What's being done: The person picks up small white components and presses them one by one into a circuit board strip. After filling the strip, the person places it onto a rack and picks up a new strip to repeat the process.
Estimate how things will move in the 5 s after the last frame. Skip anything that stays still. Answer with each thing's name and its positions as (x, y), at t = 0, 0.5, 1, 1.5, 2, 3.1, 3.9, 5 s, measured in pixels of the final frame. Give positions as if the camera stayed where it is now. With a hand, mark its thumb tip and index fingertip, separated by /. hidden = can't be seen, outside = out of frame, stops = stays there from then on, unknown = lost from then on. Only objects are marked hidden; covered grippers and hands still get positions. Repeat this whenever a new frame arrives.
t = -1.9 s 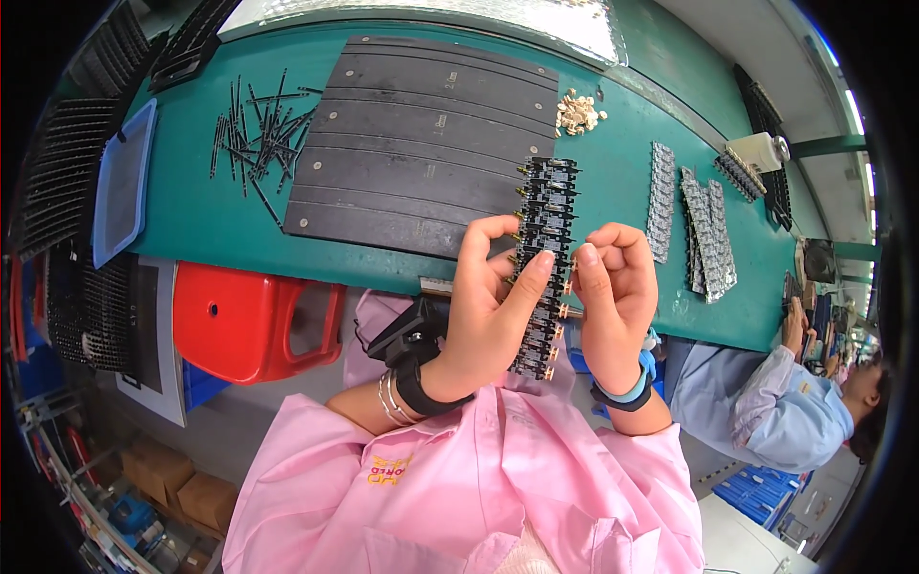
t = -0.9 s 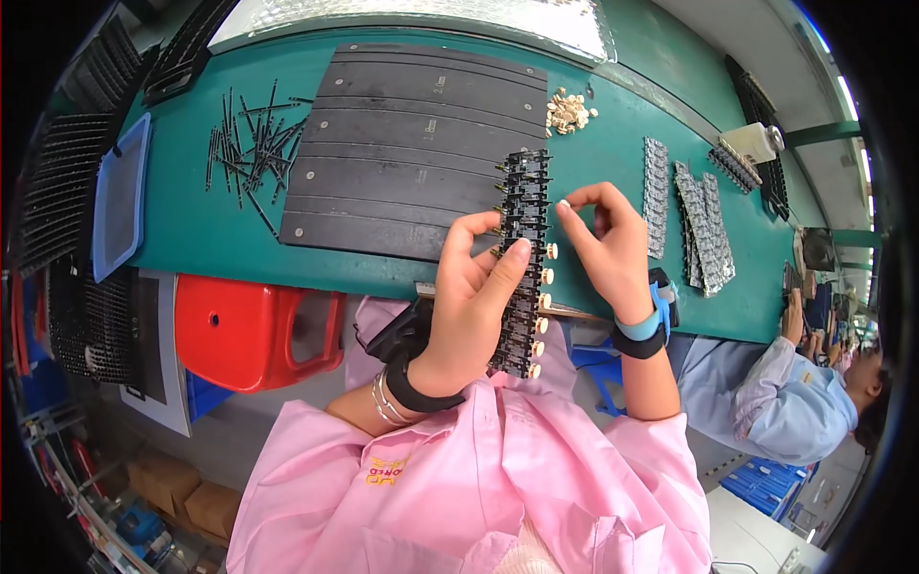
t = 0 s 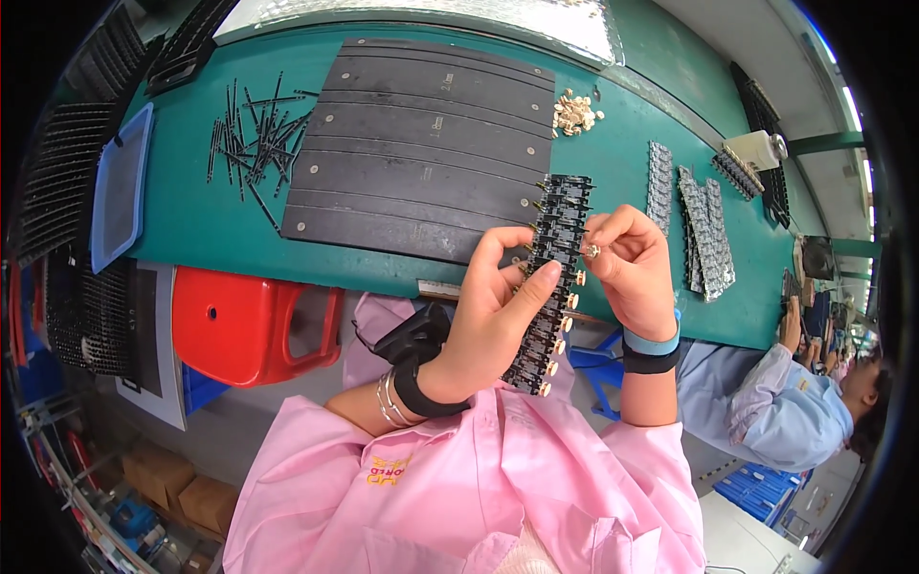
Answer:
small white round component: hidden hidden hidden hidden (622, 236) (605, 239) (594, 240) (581, 225)
right hand: (596, 261)/(600, 243) (593, 264)/(594, 244) (587, 251)/(598, 239) (595, 246)/(597, 223) (641, 226)/(614, 210) (620, 232)/(605, 229) (607, 236)/(605, 241) (631, 143)/(625, 137)

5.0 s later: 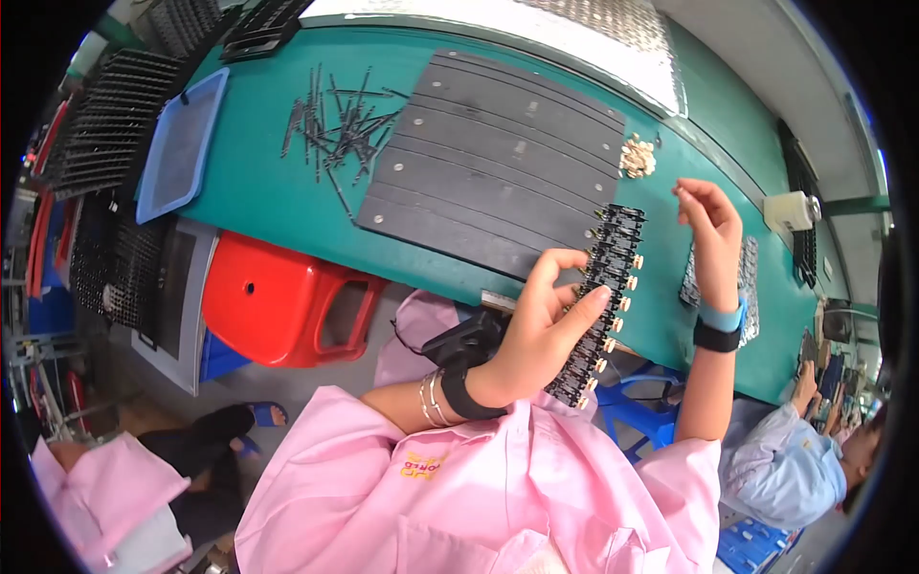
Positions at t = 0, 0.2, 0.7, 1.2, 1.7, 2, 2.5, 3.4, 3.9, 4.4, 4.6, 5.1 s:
black circuit board strip: (599, 306) (605, 312) (612, 318) (612, 314) (611, 312) (609, 312) (612, 315) (611, 313) (608, 318) (597, 308) (595, 308) (563, 296)
small white round component: (625, 304) (627, 313) (636, 322) (634, 317) (633, 317) (632, 317) (635, 321) (635, 321) (634, 319) (621, 303) (619, 303) (568, 282)
small white round component: (632, 283) (637, 293) (644, 302) (642, 298) (641, 298) (640, 298) (644, 302) (643, 302) (641, 299) (628, 282) (627, 282) (575, 261)
small white round component: (638, 261) (643, 271) (652, 282) (649, 278) (649, 279) (649, 279) (652, 282) (651, 282) (648, 279) (633, 260) (632, 261) (584, 240)
small white round component: hidden (682, 247) (668, 262) (659, 260) (657, 258) (657, 258) (662, 263) (660, 264) (654, 259) (638, 239) (638, 241) (594, 221)
left hand: (601, 297)/(593, 264) (607, 302)/(599, 270) (615, 308)/(606, 275) (615, 308)/(603, 275) (615, 308)/(602, 271) (614, 309)/(601, 273) (617, 311)/(604, 276) (617, 313)/(605, 278) (611, 307)/(601, 275) (599, 291)/(591, 262) (601, 293)/(593, 265) (567, 277)/(570, 258)
right hand: (685, 192)/(680, 185) (693, 244)/(679, 227) (683, 263)/(670, 251) (666, 264)/(664, 255) (664, 261)/(662, 252) (663, 264)/(661, 253) (671, 265)/(664, 257) (665, 269)/(665, 256) (682, 243)/(678, 238) (648, 237)/(653, 236) (676, 197)/(679, 194) (640, 160)/(645, 156)

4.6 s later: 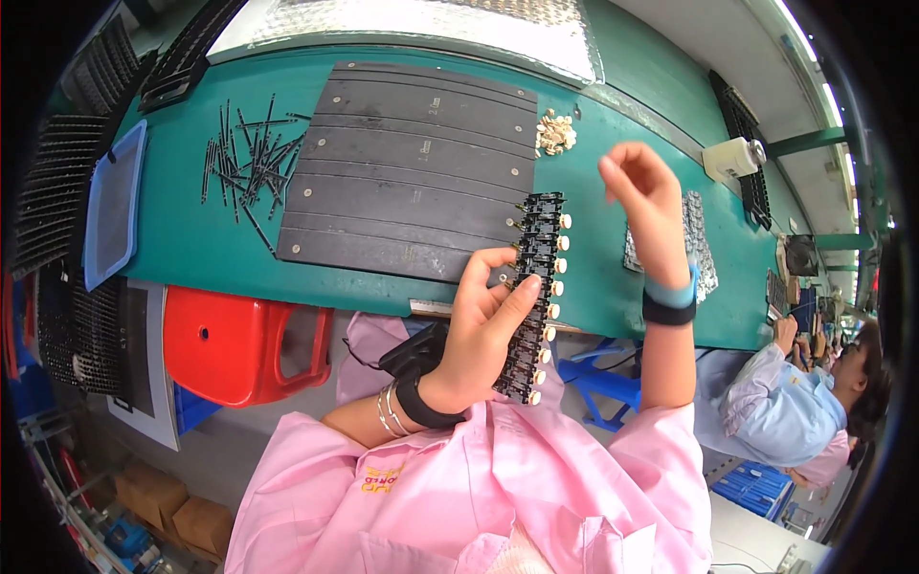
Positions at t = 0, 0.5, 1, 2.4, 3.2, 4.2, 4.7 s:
black circuit board strip: (531, 297) (495, 291) (502, 291) (563, 321) (569, 333) (574, 334) (576, 337)
small white round component: (556, 288) (498, 276) (508, 275) (594, 304) (602, 320) (607, 321) (610, 325)
small white round component: (560, 265) (502, 253) (514, 254) (600, 284) (611, 301) (616, 303) (619, 305)
small white round component: (563, 243) (508, 230) (520, 232) (608, 263) (620, 282) (624, 284) (627, 288)
small white round component: (566, 221) (515, 209) (528, 211) hidden hidden hidden hidden
small white round component: hidden hidden hidden (624, 242) (629, 267) stops
left hand: (533, 282)/(523, 254) (494, 272)/(497, 251) (499, 271)/(503, 251) (560, 311)/(551, 280) (575, 326)/(564, 295) (578, 326)/(568, 298) (582, 330)/(572, 299)
right hand: (604, 168)/(607, 164) (565, 137)/(570, 132) (589, 138)/(588, 137) (625, 258)/(635, 241) (626, 276)/(639, 260) (639, 270)/(645, 264) (641, 272)/(644, 261)

